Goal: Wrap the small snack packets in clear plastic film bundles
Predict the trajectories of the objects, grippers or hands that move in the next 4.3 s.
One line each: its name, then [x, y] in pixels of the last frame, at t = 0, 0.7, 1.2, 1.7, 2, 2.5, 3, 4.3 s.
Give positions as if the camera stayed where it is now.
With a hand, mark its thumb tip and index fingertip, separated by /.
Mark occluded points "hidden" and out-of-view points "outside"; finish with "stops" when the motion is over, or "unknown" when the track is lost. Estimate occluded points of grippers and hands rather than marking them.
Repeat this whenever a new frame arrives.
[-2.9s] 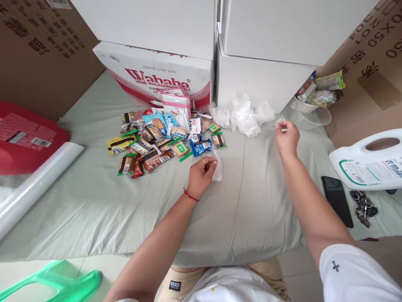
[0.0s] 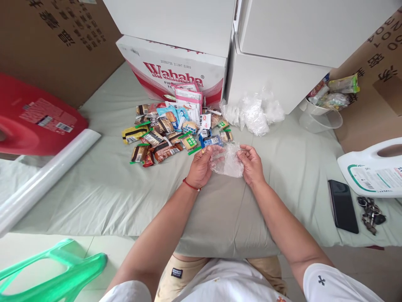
clear plastic film sheet: [227, 160] [224, 151] [231, 154] [238, 166] [235, 165] [238, 181] [241, 188] [234, 173]
left hand: [213, 146]/[217, 150] [183, 135]/[194, 133] [192, 137]/[191, 141] [213, 152]/[206, 152] [235, 167]/[231, 175] [237, 166]/[240, 162] [220, 153]/[232, 152] [225, 156]/[225, 163]
right hand: [238, 151]/[241, 148] [263, 146]/[265, 146] [272, 155]/[274, 155] [275, 181]/[275, 183] [270, 192]/[269, 189] [237, 216]/[228, 217] [260, 234]/[252, 235] [235, 172]/[232, 171]

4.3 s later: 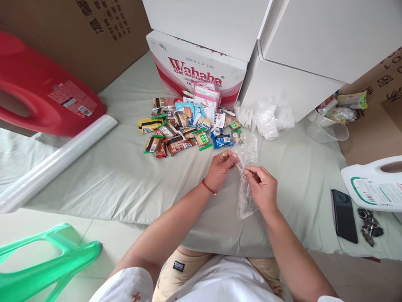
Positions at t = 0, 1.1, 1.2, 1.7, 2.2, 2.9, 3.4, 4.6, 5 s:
clear plastic film sheet: [247, 172] [246, 179] [245, 179] [249, 177] [248, 198] stops
blue snack packet: [223, 141] [223, 141] [223, 141] [223, 141] [223, 141] [223, 141] [221, 139] [253, 178] [249, 176]
green and tan cracker packet: [203, 139] [203, 139] [203, 139] [203, 139] [203, 139] [203, 139] [203, 139] [247, 177] [239, 175]
left hand: [240, 155]/[237, 161] [215, 146]/[215, 153] [213, 147]/[213, 153] [238, 164]/[237, 166] [237, 163]/[235, 151] [232, 168]/[233, 156] stops
right hand: [246, 171]/[243, 170] [282, 179]/[282, 182] [280, 178]/[280, 182] [274, 178]/[275, 183] [289, 181]/[289, 174] [275, 203]/[267, 198] [224, 147]/[223, 137] [251, 185]/[246, 174] [248, 182]/[245, 170]

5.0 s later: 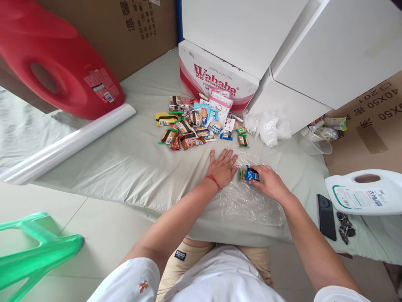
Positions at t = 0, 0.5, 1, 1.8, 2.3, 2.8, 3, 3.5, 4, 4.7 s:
clear plastic film sheet: [250, 196] [250, 196] [250, 196] [250, 196] [250, 196] [252, 188] [253, 190] [254, 196] [257, 197] [254, 185]
brown snack packet with green ends: [242, 141] [242, 141] [252, 143] [250, 176] [254, 176] stops
left hand: [238, 165]/[238, 156] [237, 165]/[238, 156] [238, 165]/[238, 155] [237, 166]/[238, 156] [235, 162]/[235, 152] [228, 158]/[227, 158] [228, 158]/[230, 156] [227, 164]/[231, 169] [242, 172]/[251, 171] [229, 178]/[232, 164]
right hand: [251, 180]/[248, 169] [249, 151]/[252, 147] [249, 150]/[248, 143] [252, 182]/[242, 169] [255, 160]/[252, 149] [253, 160]/[255, 159] [258, 167]/[257, 162] [267, 180]/[259, 181] [263, 187]/[256, 189] [267, 163]/[270, 154]

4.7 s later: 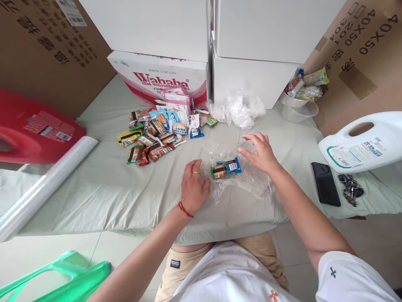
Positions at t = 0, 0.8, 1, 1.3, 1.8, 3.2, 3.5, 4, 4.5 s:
clear plastic film sheet: [241, 178] [241, 178] [241, 178] [241, 178] [241, 178] [241, 178] [241, 178] [233, 177] [233, 174]
brown snack packet with green ends: [219, 171] [221, 171] [227, 165] [236, 165] [237, 165] [228, 166] stops
left hand: [205, 176]/[204, 161] [205, 188]/[211, 189] [208, 185]/[213, 182] [209, 191]/[213, 176] [211, 201]/[210, 172] [214, 205]/[208, 171] [210, 189]/[206, 170] [202, 183]/[206, 179] [209, 161]/[212, 158]
right hand: [238, 148]/[241, 139] [224, 178]/[220, 164] [230, 171]/[230, 159] [238, 171]/[236, 160] [232, 172]/[230, 162] [223, 177]/[222, 158] [228, 167]/[228, 155] [221, 150]/[219, 150] [216, 143]/[217, 146]

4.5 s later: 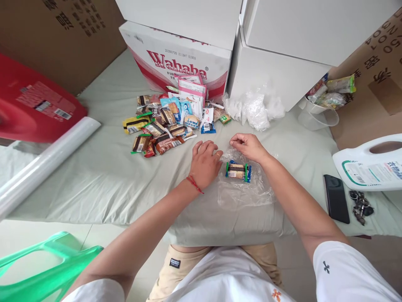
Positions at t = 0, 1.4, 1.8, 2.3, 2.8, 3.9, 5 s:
clear plastic film sheet: [244, 178] [249, 196] [250, 198] [251, 184] [253, 177] [251, 177] [259, 176]
blue snack packet: [242, 173] [233, 167] [233, 166] [237, 173] [241, 171] [239, 172] [236, 174]
brown snack packet with green ends: [236, 170] [230, 174] [228, 172] [236, 176] stops
left hand: [221, 161]/[223, 158] [217, 184]/[222, 186] [221, 186]/[218, 189] [231, 159]/[228, 164] [228, 159]/[226, 165] [232, 162]/[228, 169] [241, 171]/[235, 164]
right hand: [230, 143]/[230, 146] [240, 185]/[235, 187] [237, 187]/[231, 187] [252, 182]/[239, 181] [271, 188]/[268, 187] [245, 176]/[244, 166] [234, 179]/[237, 160]

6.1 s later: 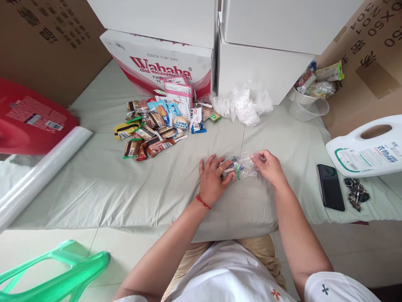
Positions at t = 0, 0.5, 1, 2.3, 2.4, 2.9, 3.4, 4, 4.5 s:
clear plastic film sheet: [242, 166] [226, 167] [222, 166] [228, 168] [228, 169] [243, 191] [248, 200] [309, 118] [309, 118]
blue snack packet: [235, 168] [229, 167] [222, 167] [228, 169] [228, 170] [244, 194] [251, 211] [309, 118] [309, 118]
brown snack packet with green ends: [232, 169] hidden hidden hidden hidden [238, 182] [243, 195] hidden hidden
left hand: [232, 173]/[232, 163] [229, 172]/[230, 164] [217, 174]/[217, 160] [232, 175]/[225, 154] [230, 173]/[222, 156] [236, 192]/[236, 191] [227, 190]/[224, 199] [196, 192]/[200, 193] [209, 155]/[216, 155]
right hand: [250, 157]/[254, 158] [230, 161]/[229, 166] [223, 180]/[216, 174] [244, 203]/[236, 199] [250, 199]/[241, 191] [238, 190]/[242, 174] [247, 194]/[245, 185] [292, 130]/[293, 135] [261, 129]/[261, 132]

